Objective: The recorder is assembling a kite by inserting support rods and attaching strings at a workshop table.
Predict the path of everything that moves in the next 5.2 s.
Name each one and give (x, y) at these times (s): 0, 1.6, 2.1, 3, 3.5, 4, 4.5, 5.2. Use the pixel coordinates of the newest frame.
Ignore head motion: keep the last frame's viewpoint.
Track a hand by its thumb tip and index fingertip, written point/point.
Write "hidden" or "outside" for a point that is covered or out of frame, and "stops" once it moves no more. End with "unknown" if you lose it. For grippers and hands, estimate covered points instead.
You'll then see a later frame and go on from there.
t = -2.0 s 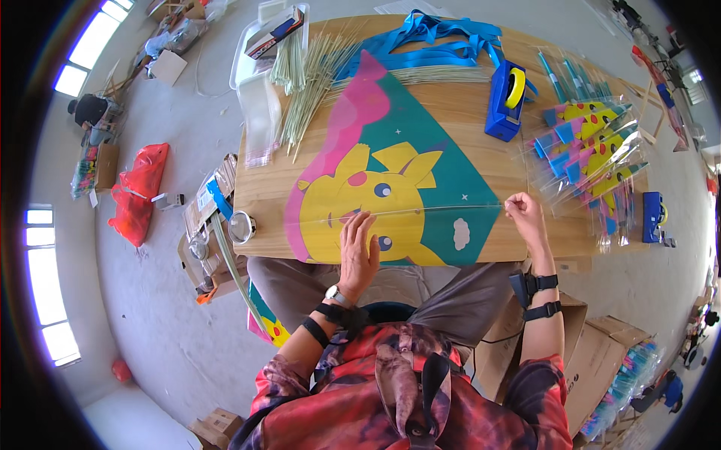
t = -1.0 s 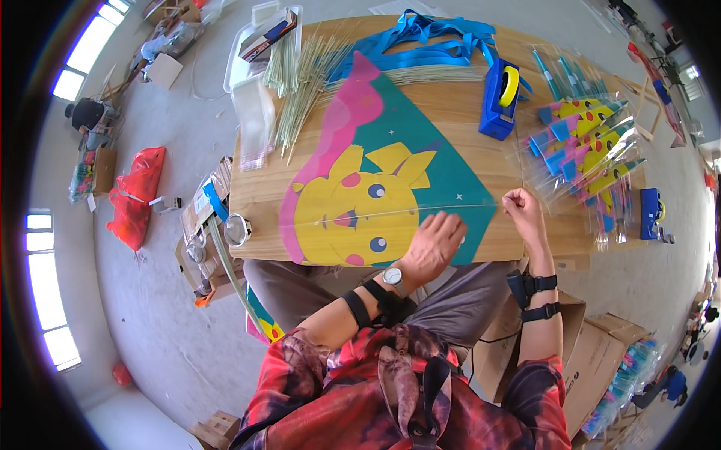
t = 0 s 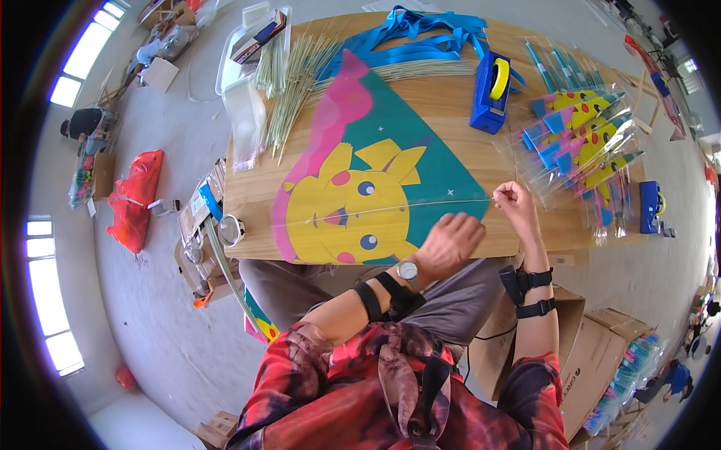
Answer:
left hand: (471, 245)/(476, 232) (378, 230)/(378, 209) (380, 226)/(381, 205) (379, 229)/(380, 208) (378, 230)/(379, 208) (377, 230)/(378, 208) (376, 230)/(377, 208) (370, 230)/(370, 209)

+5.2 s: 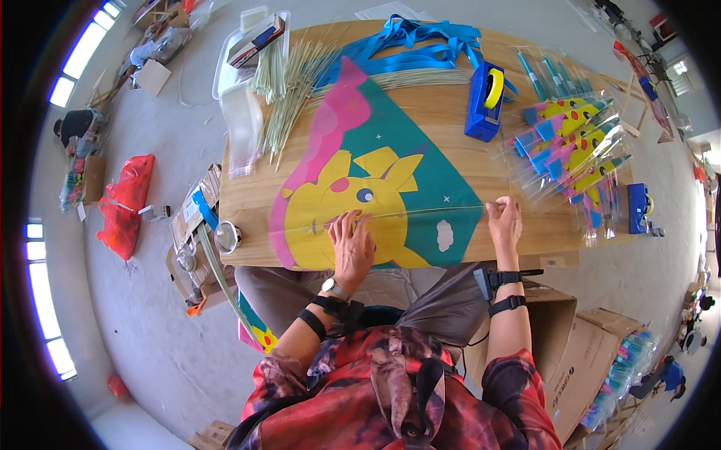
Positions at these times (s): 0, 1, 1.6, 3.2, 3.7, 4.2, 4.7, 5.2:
Pikachu-print kite sheet: (365, 183) (364, 183) (363, 183) (366, 181) (371, 180) (377, 168) (371, 229) (361, 315)
left hand: (367, 237)/(367, 216) (386, 242)/(394, 216) (364, 246)/(372, 221) (416, 241)/(419, 211) (380, 241)/(386, 219) (468, 224)/(456, 188) (435, 163)/(442, 146) (446, 195)/(460, 172)
right hand: (490, 204)/(501, 201) (418, 229)/(410, 215) (428, 230)/(416, 216) (451, 258)/(458, 259) (439, 255)/(440, 264) (402, 255)/(406, 240) (502, 185)/(549, 148) (471, 151)/(458, 96)

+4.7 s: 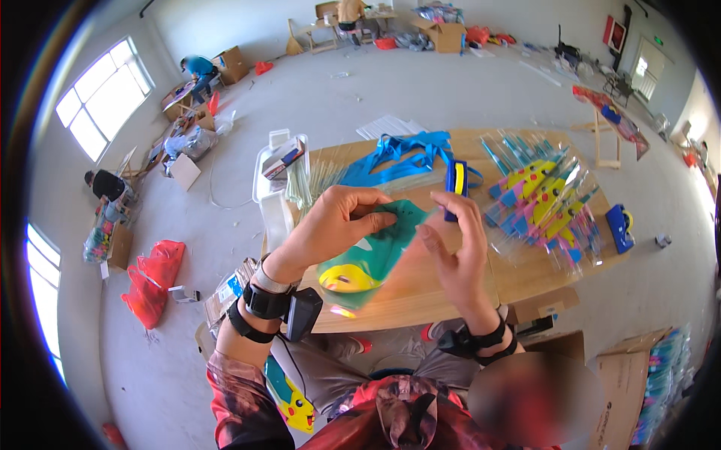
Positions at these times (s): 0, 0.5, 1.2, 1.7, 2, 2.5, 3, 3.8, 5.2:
Pikachu-print kite sheet: (366, 256) (360, 285) (362, 294) (361, 294) (363, 291) (366, 290) (365, 293) (370, 285) (372, 283)
left hand: (390, 220)/(396, 213) (381, 218)/(390, 214) (389, 231)/(399, 221) (387, 232)/(399, 218) (387, 230)/(395, 224) (389, 229)/(398, 222) (391, 226)/(398, 220) (400, 232)/(405, 227) (399, 231)/(404, 224)
right hand: (423, 223)/(440, 198) (385, 202)/(382, 187) (388, 215)/(387, 198) (402, 235)/(386, 217) (395, 213)/(399, 191) (401, 211)/(398, 195) (403, 234)/(392, 208) (412, 195)/(408, 206) (458, 155)/(436, 152)

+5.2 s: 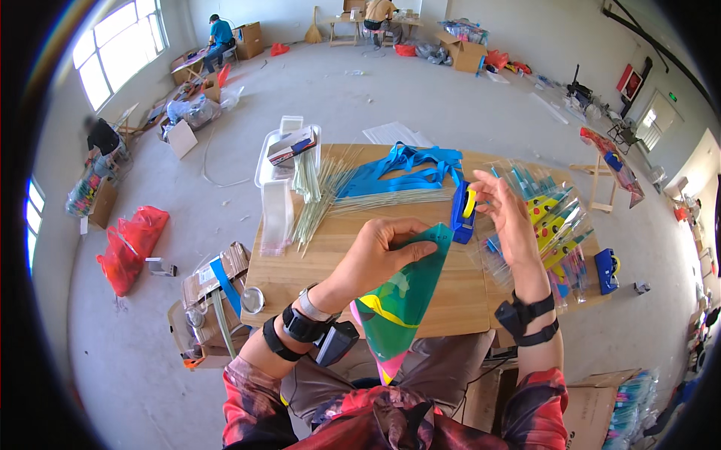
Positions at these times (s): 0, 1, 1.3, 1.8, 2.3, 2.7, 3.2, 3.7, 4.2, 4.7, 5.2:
Pikachu-print kite sheet: (395, 298) (398, 278) (397, 280) (403, 280) (390, 285) (383, 296) (382, 303) (381, 300) (382, 301) (381, 305) (379, 307)
small piece of clear tape: hidden hidden hidden (469, 236) (446, 196) (414, 213) (412, 217) (411, 215) (409, 217) (405, 221) (407, 224)
left hand: (433, 250)/(435, 242) (417, 237)/(420, 233) (416, 238)/(418, 234) (421, 237)/(423, 232) (408, 227)/(417, 227) (401, 232)/(406, 225) (399, 235)/(409, 227) (398, 235)/(411, 228) (410, 242)/(417, 231) (412, 231)/(414, 232) (413, 237)/(412, 240)
right hand: (497, 184)/(473, 176) (466, 222)/(467, 229) (467, 224)/(466, 228) (467, 235)/(468, 241) (471, 201)/(448, 199) (447, 209)/(422, 220) (442, 208)/(418, 222) (436, 211)/(414, 216) (432, 212)/(414, 220) (423, 218)/(411, 222) (413, 229)/(414, 220)

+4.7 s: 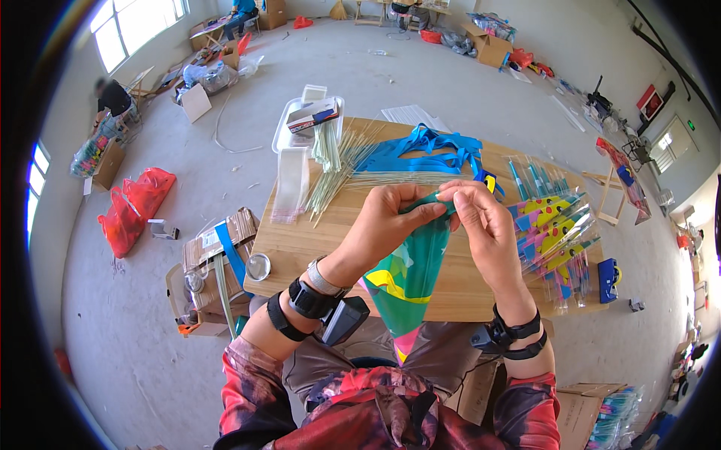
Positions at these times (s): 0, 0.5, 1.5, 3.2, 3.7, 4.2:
Pikachu-print kite sheet: (404, 279) (403, 281) (402, 282) (395, 249) (397, 197) (435, 153)
left hand: (445, 207)/(444, 209) (444, 213)/(441, 216) (447, 218)/(441, 222) (449, 186)/(439, 181) (387, 159)/(396, 146) (365, 173)/(376, 160)
right hand: (459, 195)/(444, 199) (445, 205)/(449, 196) (445, 188)/(453, 187) (448, 166)/(456, 159) (485, 128)/(492, 129) (535, 179)/(532, 177)

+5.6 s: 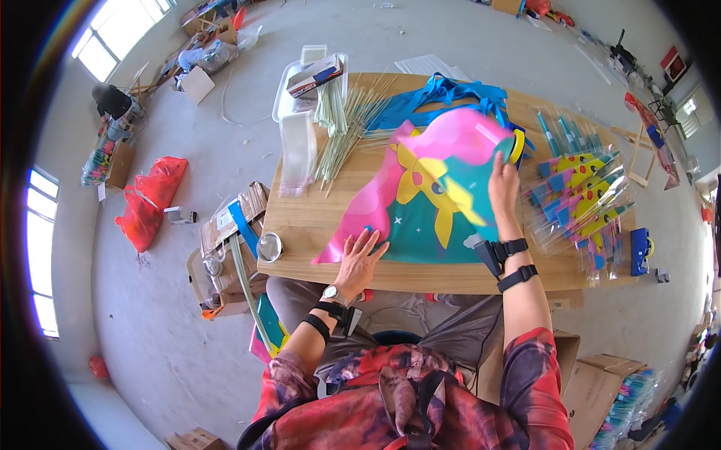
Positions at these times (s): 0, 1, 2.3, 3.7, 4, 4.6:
Pikachu-print kite sheet: (428, 193) (424, 211) hidden (426, 213) stops
short thin bamboo stick: hidden hidden hidden (347, 295) (429, 266) (430, 262)
left hand: (374, 259)/(392, 241) (393, 259)/(392, 233) (341, 156)/(340, 158) (402, 285)/(405, 281) (400, 271)/(401, 268) (397, 264)/(398, 262)
right hand: (494, 159)/(494, 168) (458, 230)/(471, 208) unknown

